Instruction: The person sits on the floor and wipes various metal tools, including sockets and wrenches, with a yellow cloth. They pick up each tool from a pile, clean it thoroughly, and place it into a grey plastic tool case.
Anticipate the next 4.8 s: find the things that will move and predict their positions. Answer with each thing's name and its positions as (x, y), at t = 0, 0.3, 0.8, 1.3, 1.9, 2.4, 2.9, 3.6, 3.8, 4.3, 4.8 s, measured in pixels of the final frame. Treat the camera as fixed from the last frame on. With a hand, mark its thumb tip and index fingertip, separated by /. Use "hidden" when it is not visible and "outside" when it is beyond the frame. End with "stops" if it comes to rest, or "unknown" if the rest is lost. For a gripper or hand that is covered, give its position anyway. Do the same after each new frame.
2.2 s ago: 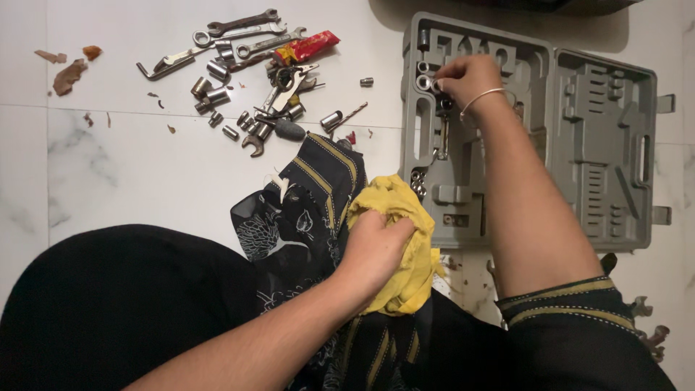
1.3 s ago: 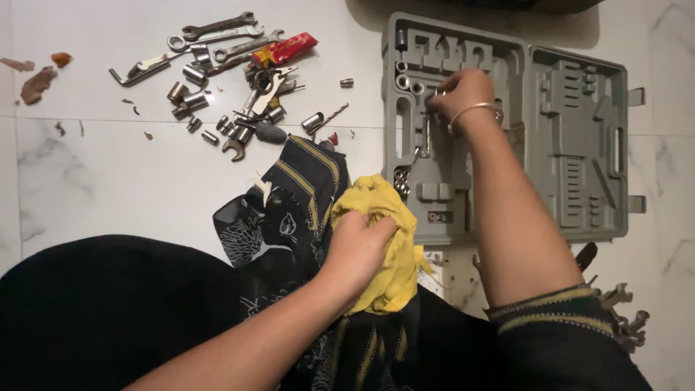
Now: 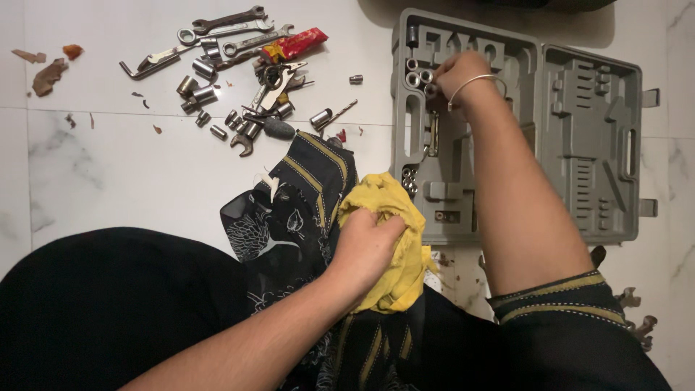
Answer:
yellow cloth: (388, 243) (388, 242) (387, 242) (388, 242) (386, 243) (384, 246) (383, 249) (406, 260) (403, 264) (399, 262) (403, 253)
chrome socket: (321, 117) (321, 117) (321, 117) (321, 117) (321, 117) (315, 120) (318, 108) (441, 249) (442, 244) (446, 233) (449, 223)
left hand: (402, 221)/(407, 234) (402, 220)/(410, 227) (401, 219)/(410, 227) (402, 219)/(409, 227) (399, 221)/(400, 234) (395, 218)/(397, 222) (396, 222)/(397, 233) (423, 255)/(426, 234) (418, 255)/(429, 240) (415, 249)/(424, 239) (417, 242)/(423, 228)
right hand: (439, 81)/(433, 77) (441, 74)/(431, 69) (439, 83)/(431, 79) (441, 80)/(431, 80) (460, 53)/(447, 48) (328, 115)/(313, 106) (319, 119)/(319, 103) (438, 256)/(443, 236) (431, 263)/(434, 243) (426, 258)/(431, 237) (458, 222)/(449, 207)

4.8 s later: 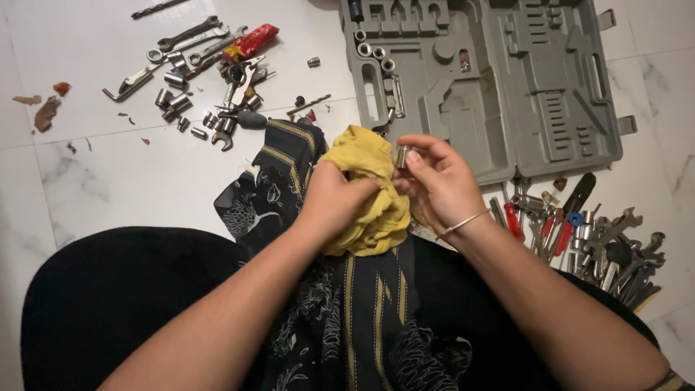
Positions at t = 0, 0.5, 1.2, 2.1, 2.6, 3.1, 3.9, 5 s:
yellow cloth: (367, 193) (363, 198) (363, 201) (362, 199) (367, 197) (364, 198) (355, 190) (353, 190)
chrome socket: (402, 156) hidden hidden hidden (398, 166) (394, 175) (403, 42) (371, 39)
left hand: (377, 180)/(381, 168) (373, 179)/(386, 171) (365, 176)/(381, 180) (378, 188)/(380, 175) (374, 181)/(380, 174) (365, 184)/(380, 178) (351, 170)/(364, 166) (356, 171)/(364, 170)
right hand: (410, 155)/(402, 145) (387, 181)/(396, 175) (379, 192)/(386, 172) (391, 196)/(391, 171) (398, 177)/(401, 164) (392, 185)/(402, 171) (405, 47)/(408, 40) (388, 32)/(376, 31)

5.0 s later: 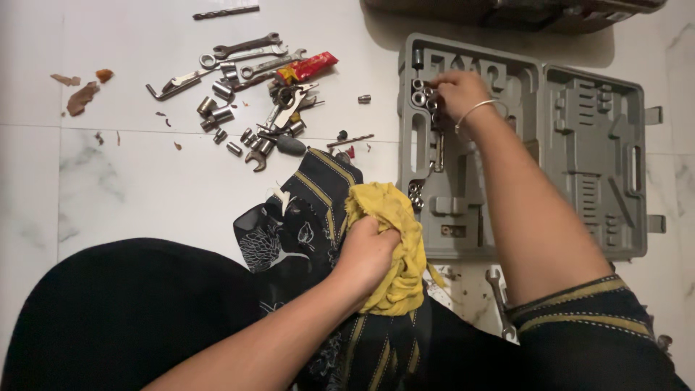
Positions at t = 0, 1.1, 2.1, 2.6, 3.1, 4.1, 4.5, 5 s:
yellow cloth: (391, 250) (384, 266) (414, 267) (413, 273) (420, 272) (403, 251) stops
chrome socket: (295, 128) (305, 109) hidden hidden hidden (471, 247) (454, 256) (450, 257)
left hand: (398, 232)/(405, 231) (364, 214)/(368, 218) (429, 266)/(438, 248) (433, 275)/(439, 250) (434, 260)/(442, 252) (439, 253)/(442, 236) (458, 285)/(469, 259) (455, 284)/(458, 262)
right hand: (447, 85)/(435, 80) (297, 127)/(293, 120) (444, 269)/(453, 253) (445, 274)/(451, 260) (448, 252)/(464, 251) (489, 233)/(470, 271) (473, 236)/(461, 279) (479, 236)/(456, 285)

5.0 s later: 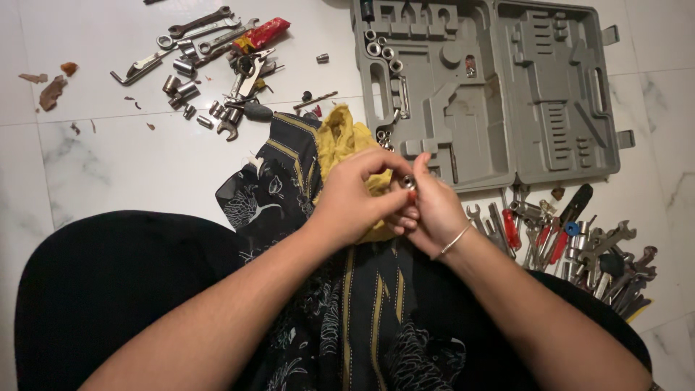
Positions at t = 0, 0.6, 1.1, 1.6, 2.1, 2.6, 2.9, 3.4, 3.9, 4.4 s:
yellow cloth: (353, 168) (365, 195) (369, 189) (360, 183) (359, 169) (362, 171) (371, 178) (367, 176) (364, 175) (361, 178)
chrome socket: (408, 182) (345, 117) (359, 129) (385, 158) (387, 166) (387, 156) (393, 164) (394, 163) (393, 185) (387, 191)
left hand: (403, 192)/(405, 172) (337, 122)/(350, 112) (352, 131)/(360, 128) (378, 162)/(388, 160) (384, 175)/(390, 168) (385, 158)/(394, 151) (383, 159)/(381, 153) (390, 159)/(395, 162) (389, 172)/(382, 179) (389, 176)/(379, 182)
right hand: (427, 152)/(412, 201) (383, 198)/(388, 202) (403, 166)/(409, 161) (391, 176)/(394, 170) (396, 162)/(396, 159) (397, 172)/(396, 172) (425, 150)/(422, 149) (409, 160)/(415, 147) (403, 188)/(407, 180) (395, 194)/(399, 188)

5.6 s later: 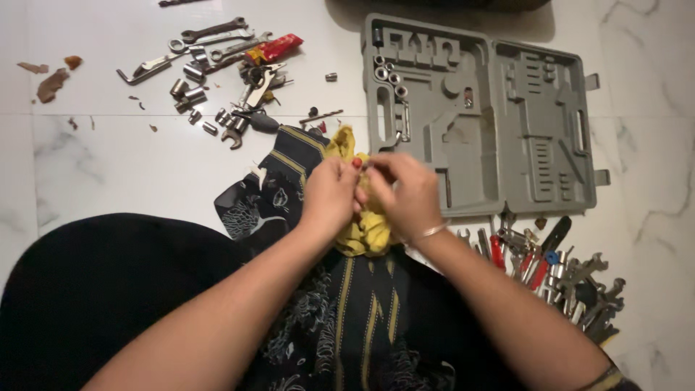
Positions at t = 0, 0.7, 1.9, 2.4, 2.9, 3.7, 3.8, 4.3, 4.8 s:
yellow cloth: (361, 201) (362, 194) (362, 194) (362, 194) (364, 198) (368, 190) (367, 191) (368, 189) (367, 202)
chrome socket: (363, 165) (391, 59) stops
small chrome socket: (331, 77) (331, 77) (319, 73) (358, 135) (375, 168) hidden hidden hidden (390, 186)
left hand: (355, 165)/(358, 178) (362, 157)/(359, 171) (356, 153)/(352, 167) (349, 145)/(349, 145) (373, 170)/(377, 170) (384, 199)/(390, 190) (386, 200)/(388, 192) (386, 208)/(382, 196) (391, 195)/(389, 181)
right hand: (373, 169)/(374, 160) (396, 68)/(397, 57) (316, 74)/(314, 69) (355, 135)/(368, 120) (374, 240)/(384, 217) (399, 196)/(401, 192) (401, 195)/(400, 187) (394, 199)/(394, 193) (396, 191)/(378, 193)

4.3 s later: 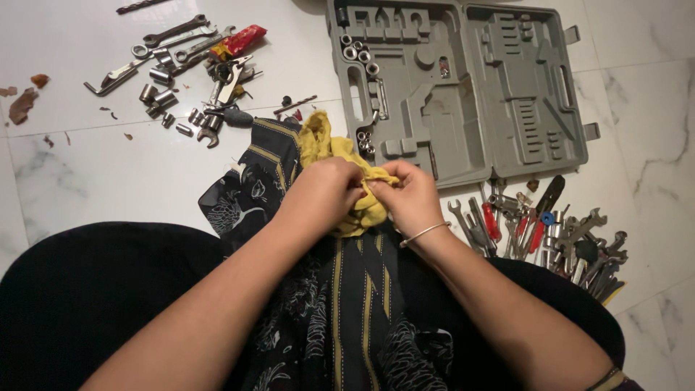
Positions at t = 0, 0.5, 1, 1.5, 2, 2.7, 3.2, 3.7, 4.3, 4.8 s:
small chrome socket: hidden (370, 170) (370, 173) (371, 171) (342, 155) (366, 148) (374, 52) (379, 38) (374, 99) (360, 126)
left hand: (362, 192)/(357, 181) (365, 179)/(362, 165) (367, 182)/(366, 170) (363, 179)/(364, 166) (339, 151)/(343, 154) (344, 161)/(352, 165) (345, 163)/(349, 170) stops
right hand: (372, 183)/(371, 177) (372, 174)/(355, 179) (378, 172)/(361, 176) (377, 175)/(360, 174) (369, 187)/(373, 172) (377, 158)/(382, 148) (389, 62)/(387, 53) (396, 48)/(399, 47) (390, 97)/(386, 92) (372, 138)/(376, 125)

